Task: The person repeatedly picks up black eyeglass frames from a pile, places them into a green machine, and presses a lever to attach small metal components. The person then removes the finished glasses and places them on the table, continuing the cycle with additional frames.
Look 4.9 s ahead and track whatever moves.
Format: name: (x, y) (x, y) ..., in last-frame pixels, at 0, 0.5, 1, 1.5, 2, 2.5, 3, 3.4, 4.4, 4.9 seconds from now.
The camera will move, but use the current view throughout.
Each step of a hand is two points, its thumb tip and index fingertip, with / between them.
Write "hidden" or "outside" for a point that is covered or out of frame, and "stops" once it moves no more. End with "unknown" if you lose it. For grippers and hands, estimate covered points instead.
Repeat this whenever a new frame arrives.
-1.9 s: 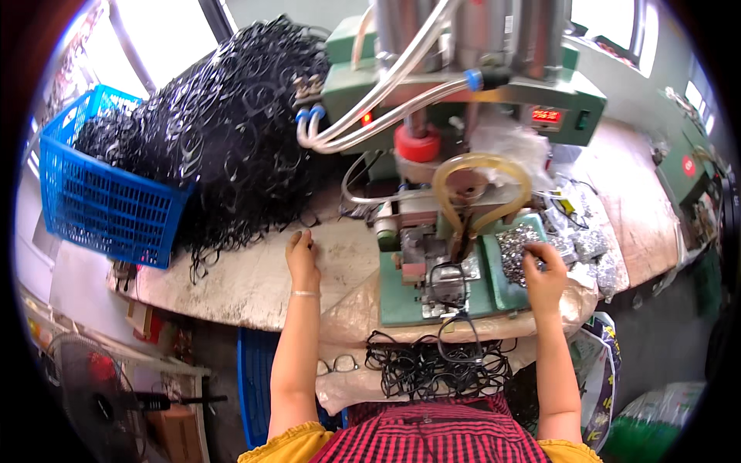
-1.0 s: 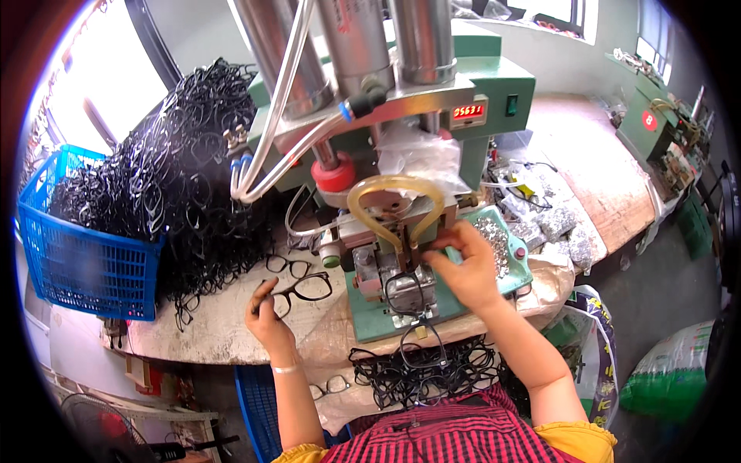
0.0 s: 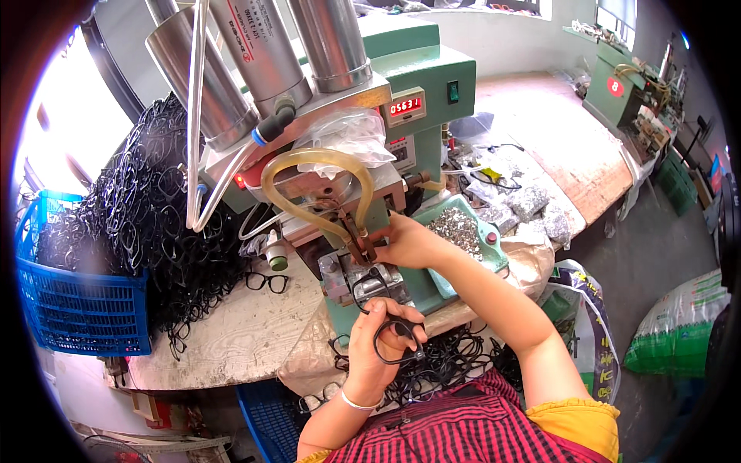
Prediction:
black eyeglass frame: (266, 281) (266, 281) (266, 281) (264, 308) (293, 309) (291, 299) (386, 320) (383, 319) (383, 319) hidden
left hand: (374, 303)/(394, 311) (382, 305)/(405, 304) (257, 298)/(251, 277) (275, 316)/(268, 305) (295, 312)/(293, 304) (301, 302)/(298, 296) (392, 326)/(397, 317) (282, 331)/(273, 323) (257, 300)/(245, 296) (300, 268)/(300, 257)
right hand: (369, 257)/(364, 239) (469, 227)/(468, 222) (442, 241)/(441, 232) (495, 277)/(495, 270) (389, 259)/(391, 245) (385, 282)/(390, 251) (450, 246)/(452, 241) (458, 233)/(458, 228) (400, 259)/(401, 241) (377, 271)/(384, 236)

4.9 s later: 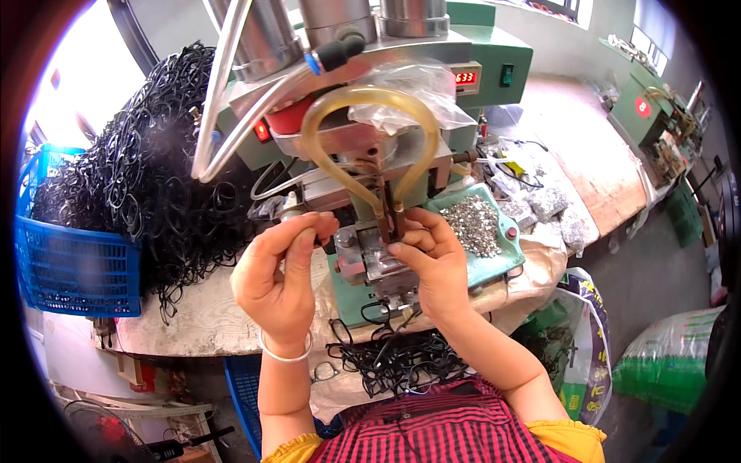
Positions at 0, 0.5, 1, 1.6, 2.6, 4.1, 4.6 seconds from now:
tangled bunch of black eyeglass frames: hidden (118, 200) (173, 143) (188, 137) (197, 134) (202, 166) (222, 224)
left hand: (313, 238)/(315, 225) (196, 320)/(192, 317) (195, 320)/(192, 320) (184, 327)/(181, 327) (184, 314)/(181, 310) (189, 300)/(184, 294) (190, 310)/(184, 304)
right hand: (394, 250)/(404, 213) (265, 334)/(235, 309) (163, 212)/(150, 205) (179, 185)/(150, 167) (198, 165)/(171, 170) (218, 181)/(193, 185) (256, 261)/(238, 269)

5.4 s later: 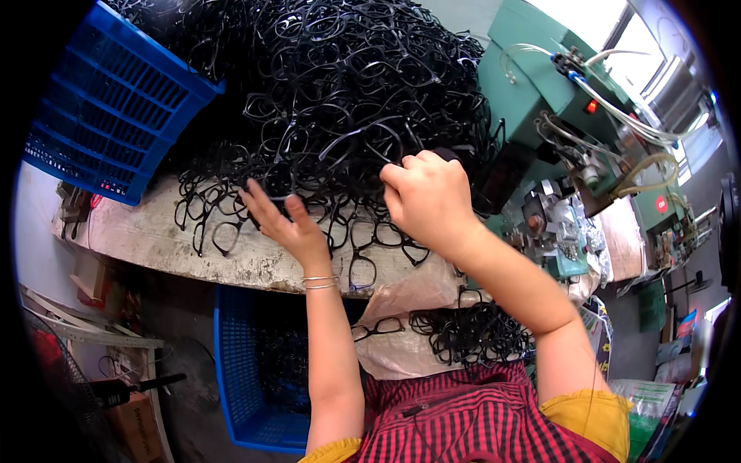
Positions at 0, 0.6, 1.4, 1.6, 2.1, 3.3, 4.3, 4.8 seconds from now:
tangled bunch of black eyeglass frames: (370, 145) (364, 128) (366, 152) (370, 162) (353, 169) (471, 147) stops
black eyeglass frame: hidden hidden (354, 281) (354, 281) (358, 277) (575, 272) stops
black eyeglass frame: hidden hidden hidden hidden hidden hidden (461, 173) (418, 150)
left hand: (290, 194)/(250, 181) (310, 154)/(277, 143) (300, 259)/(300, 244) (321, 275)/(333, 265) (335, 296)/(328, 273) (563, 282)/(577, 276) (471, 161)/(456, 162) (435, 132)/(431, 145)
right hand: (393, 193)/(385, 182) (377, 151)/(357, 121) (367, 187)/(365, 168) (388, 199)/(377, 191) (329, 230)/(319, 195) (565, 263)/(572, 259) (573, 237)/(575, 234) (569, 237)/(571, 231)

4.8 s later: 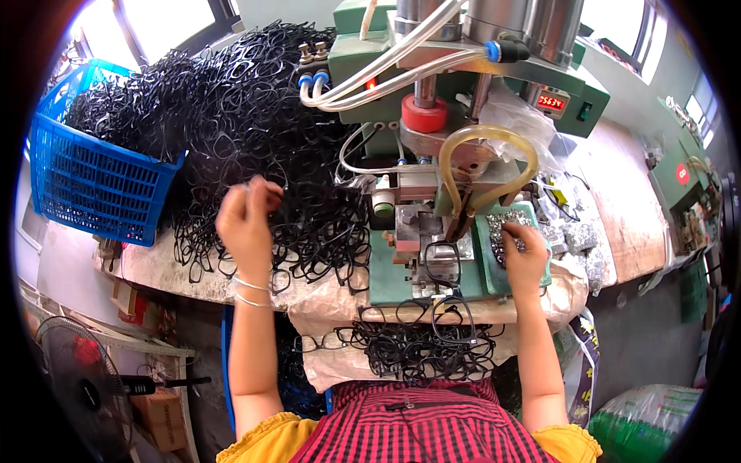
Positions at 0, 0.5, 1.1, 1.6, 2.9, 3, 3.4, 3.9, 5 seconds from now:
black eyeglass frame: (269, 194) (305, 226) (406, 272) (445, 289) (444, 294) (444, 294) (444, 294) hidden hidden
black eyeglass frame: hidden hidden hidden hidden (289, 231) (293, 229) (337, 246) (429, 284) (440, 291)
left hand: (255, 185)/(265, 192) (283, 225)/(303, 232) (446, 313)/(409, 287) (462, 340)/(445, 327) (281, 216)/(290, 230) (286, 213)/(295, 228) (310, 235)/(329, 246) (469, 337)/(452, 325) (258, 168)/(264, 161)
right hand: (509, 237)/(510, 230) (467, 234)/(477, 215) (468, 255)/(476, 227) (515, 239)/(518, 237) (501, 256)/(503, 241) (487, 247)/(491, 229) (451, 238)/(467, 208) (509, 246)/(514, 236) (503, 226)/(504, 219)

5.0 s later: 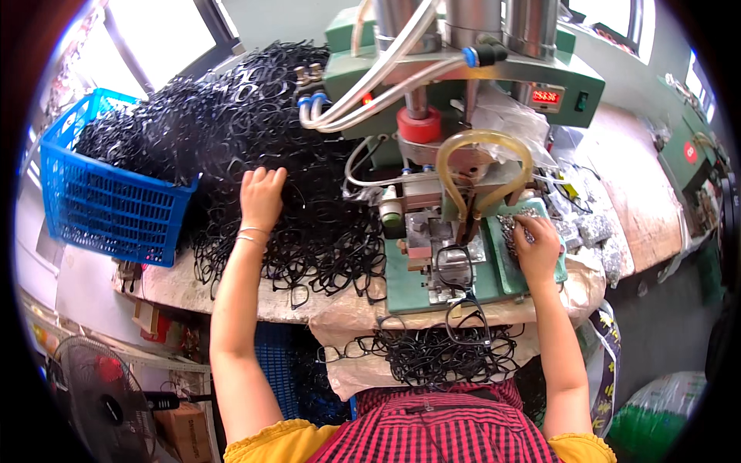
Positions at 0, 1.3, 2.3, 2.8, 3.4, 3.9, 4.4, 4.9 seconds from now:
black eyeglass frame: hidden hidden hidden (284, 223) (327, 256) (464, 331) (462, 297) (464, 297)
left hand: (276, 183)/(282, 176) (456, 309)/(475, 301) (283, 236)/(279, 214) (288, 227)/(283, 218) (296, 242)/(345, 258) (464, 290)/(480, 310) (470, 277)/(485, 295) (293, 228)/(291, 217)
right hand: (520, 227)/(521, 220) (532, 254)/(537, 245) (521, 230)/(521, 221) (565, 286)/(567, 280) (472, 241)/(490, 209) (527, 251)/(534, 241) (529, 231)/(529, 228) (519, 231)/(520, 224)

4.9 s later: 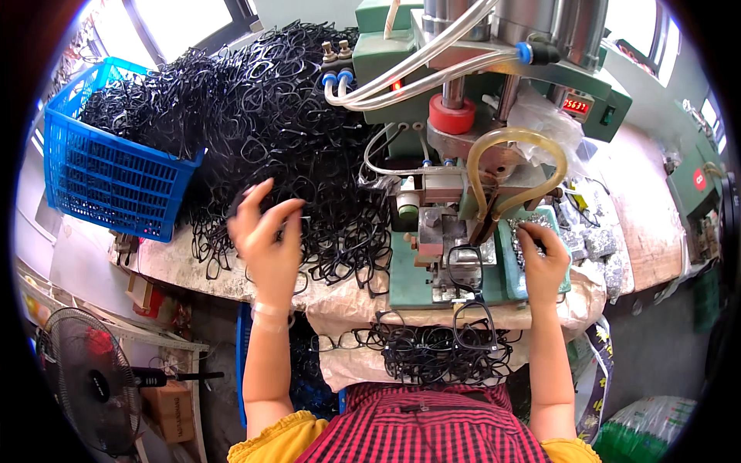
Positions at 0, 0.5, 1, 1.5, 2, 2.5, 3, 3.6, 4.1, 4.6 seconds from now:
black eyeglass frame: hidden (294, 204) (339, 248) (426, 286) (471, 295) (466, 300) (466, 300) (466, 300) hidden hidden
black eyeglass frame: hidden hidden hidden hidden hidden hidden (298, 251) (350, 269) (358, 273) (352, 189)
left hand: (293, 215)/(292, 203) (287, 212)/(288, 213) (336, 240)/(341, 235) (437, 286)/(448, 281) (462, 311)/(482, 298) (254, 235)/(259, 212) (312, 253)/(314, 249) (336, 238)/(357, 248) (353, 240)/(378, 244) (386, 154)/(391, 164)
right hand: (525, 235)/(525, 227) (557, 287)/(560, 280) (482, 242)/(501, 218) (491, 256)/(498, 231) (538, 246)/(540, 238) (526, 227)/(527, 220) (552, 291)/(555, 282) (481, 241)/(499, 210) (506, 237)/(514, 223) (558, 235)/(552, 233)

